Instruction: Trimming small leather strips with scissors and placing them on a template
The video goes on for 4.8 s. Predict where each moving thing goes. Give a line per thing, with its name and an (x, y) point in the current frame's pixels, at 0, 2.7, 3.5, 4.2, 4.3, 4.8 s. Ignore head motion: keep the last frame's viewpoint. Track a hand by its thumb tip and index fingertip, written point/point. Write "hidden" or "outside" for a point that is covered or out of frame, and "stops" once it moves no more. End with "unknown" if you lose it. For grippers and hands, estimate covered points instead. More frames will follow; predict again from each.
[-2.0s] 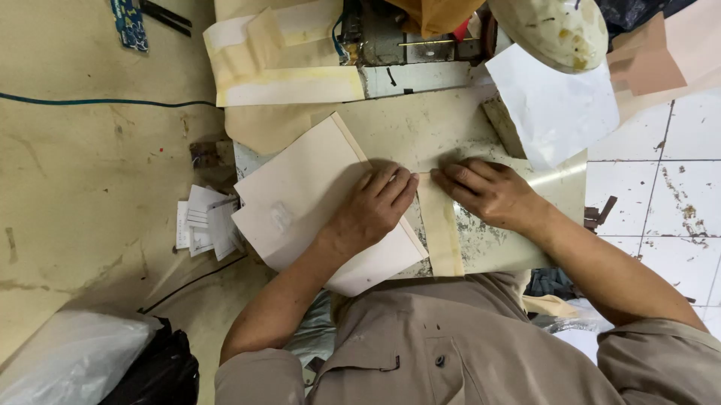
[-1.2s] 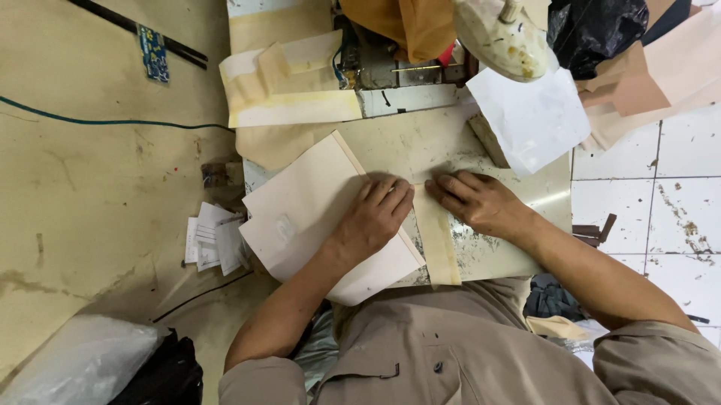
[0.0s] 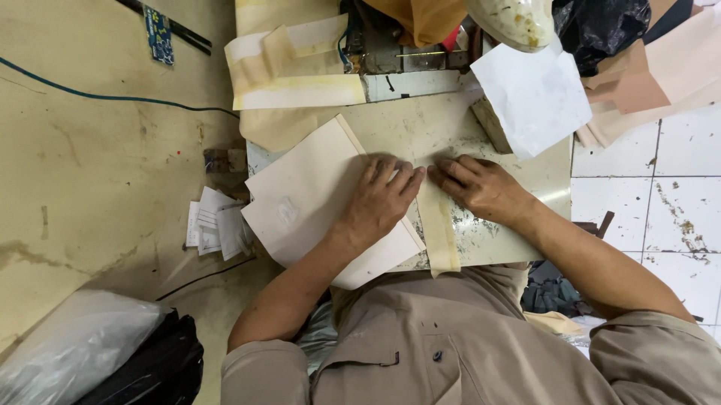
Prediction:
beige leather strip: (438, 223) (444, 219) (444, 220) (435, 218) (439, 223) (477, 202)
left hand: (413, 183)/(418, 171) (454, 214)/(455, 193) (453, 214)/(454, 194) (424, 179)/(419, 167) (425, 180)/(421, 170) (421, 195)/(408, 176)

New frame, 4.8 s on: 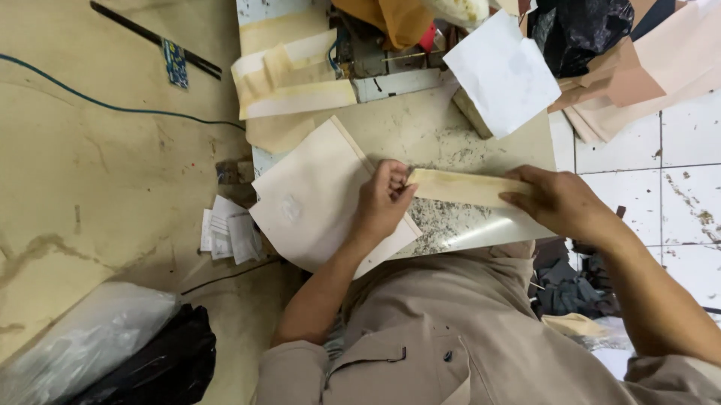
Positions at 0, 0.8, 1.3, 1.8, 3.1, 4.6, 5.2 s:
beige leather strip: (467, 189) (460, 184) (462, 184) (460, 183) (459, 181) (436, 184) (438, 185)
left hand: (414, 187)/(401, 170) (412, 180)/(401, 165) (408, 173)/(409, 168) (409, 167)/(414, 164) (410, 176)/(413, 172) (395, 171)/(399, 164) (400, 187)/(411, 169)
right hand: (509, 202)/(499, 179) (416, 184)/(416, 174) (427, 177)/(422, 162) (431, 174)/(429, 169) (441, 181)/(433, 176) (440, 185)/(429, 177) (448, 186)/(437, 178)

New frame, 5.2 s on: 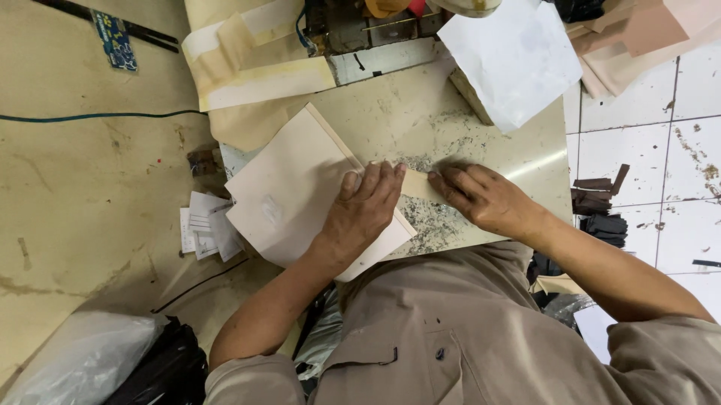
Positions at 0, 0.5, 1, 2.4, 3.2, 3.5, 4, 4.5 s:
beige leather strip: (431, 188) (436, 190) (442, 190) (458, 197) stops
left hand: (389, 189)/(401, 170) (397, 203)/(416, 175) (405, 205)/(424, 176) (438, 213)/(452, 182) (440, 209)/(458, 183) (442, 213)/(464, 186) (448, 212)/(469, 188) (457, 218)/(482, 192)
right hand: (443, 192)/(431, 182) (449, 195)/(437, 184) (466, 199)/(453, 185) (491, 205)/(478, 192) (494, 202)/(481, 192) (494, 202)/(482, 194) (514, 209)/(501, 198) (516, 208)/(506, 200)

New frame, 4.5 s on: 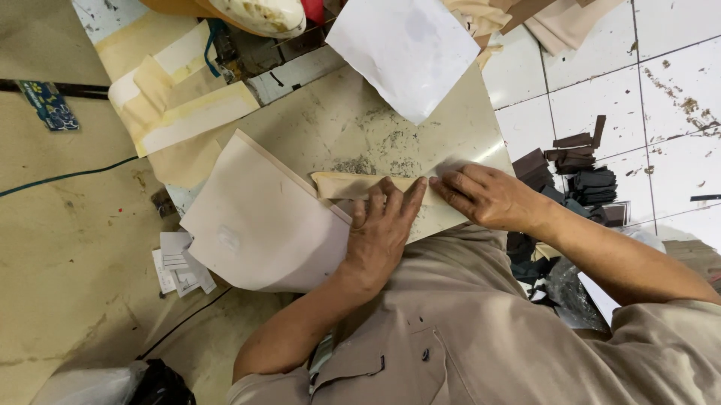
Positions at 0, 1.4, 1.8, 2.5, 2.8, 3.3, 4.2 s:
beige leather strip: (391, 189) (377, 197) (382, 193) (384, 196) (392, 193) (389, 196) (376, 222)
left hand: (405, 211)/(420, 182) (353, 215)/(348, 193) (339, 193)/(326, 187) (339, 200)/(324, 187) (341, 205)/(325, 186) (342, 198)/(328, 182) (336, 221)/(336, 218)
right hand: (445, 194)/(438, 187) (359, 199)/(333, 184) (334, 195)/(330, 184) (336, 190)/(330, 181) (344, 190)/(338, 177) (341, 186)/(337, 184) (346, 212)/(341, 209)

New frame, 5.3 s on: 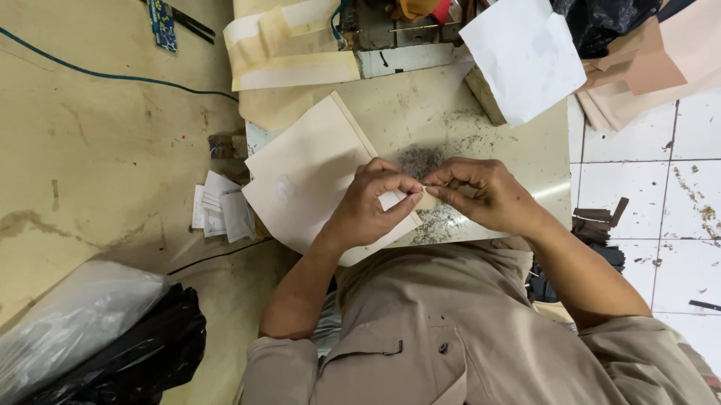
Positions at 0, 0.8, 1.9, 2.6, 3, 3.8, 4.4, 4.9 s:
beige leather strip: (462, 204) (430, 182) (427, 191) (424, 188) (426, 186) (425, 187) stops
left hand: (416, 199)/(418, 196) (357, 181)/(359, 174) (459, 160)/(462, 160) (457, 156)/(459, 157) (460, 155)/(459, 158) (461, 160)/(460, 156) stops
right hand: (431, 190)/(426, 188) (475, 192)/(481, 188) (469, 168)/(471, 161) (478, 163)/(473, 158) (481, 160)/(475, 157) (480, 164)/(477, 164) (483, 168)/(482, 170) (483, 173)/(479, 158)

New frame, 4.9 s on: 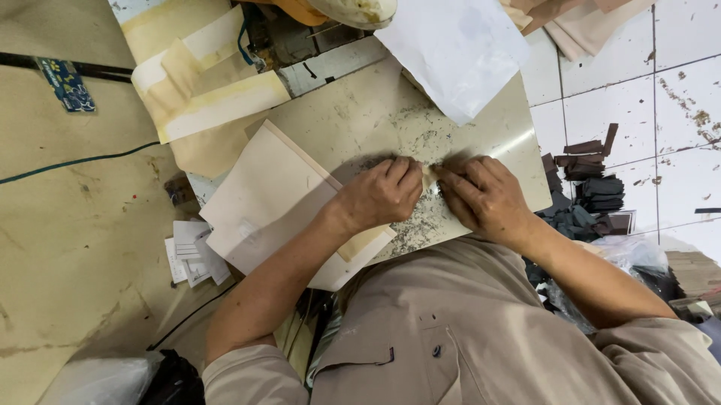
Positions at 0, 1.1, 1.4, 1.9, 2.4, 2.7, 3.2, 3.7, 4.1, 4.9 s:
beige leather strip: (385, 218) (396, 212) stops
left hand: (419, 178)/(415, 172) (416, 163)/(420, 164) (424, 168)/(425, 156) (417, 165)/(420, 164) (416, 162)/(417, 165) (415, 163)/(417, 166) (418, 165)/(419, 164) (423, 174)/(422, 167) (424, 172)/(425, 166) (416, 179)/(431, 170)
right hand: (440, 187)/(432, 172) (435, 175)/(439, 172) (433, 168)/(441, 163) (437, 173)/(438, 172) (439, 174)/(436, 171) (440, 175)/(436, 170) (442, 179)/(440, 175) (442, 180)/(441, 176) (443, 176)/(444, 174) (444, 183)/(446, 179)

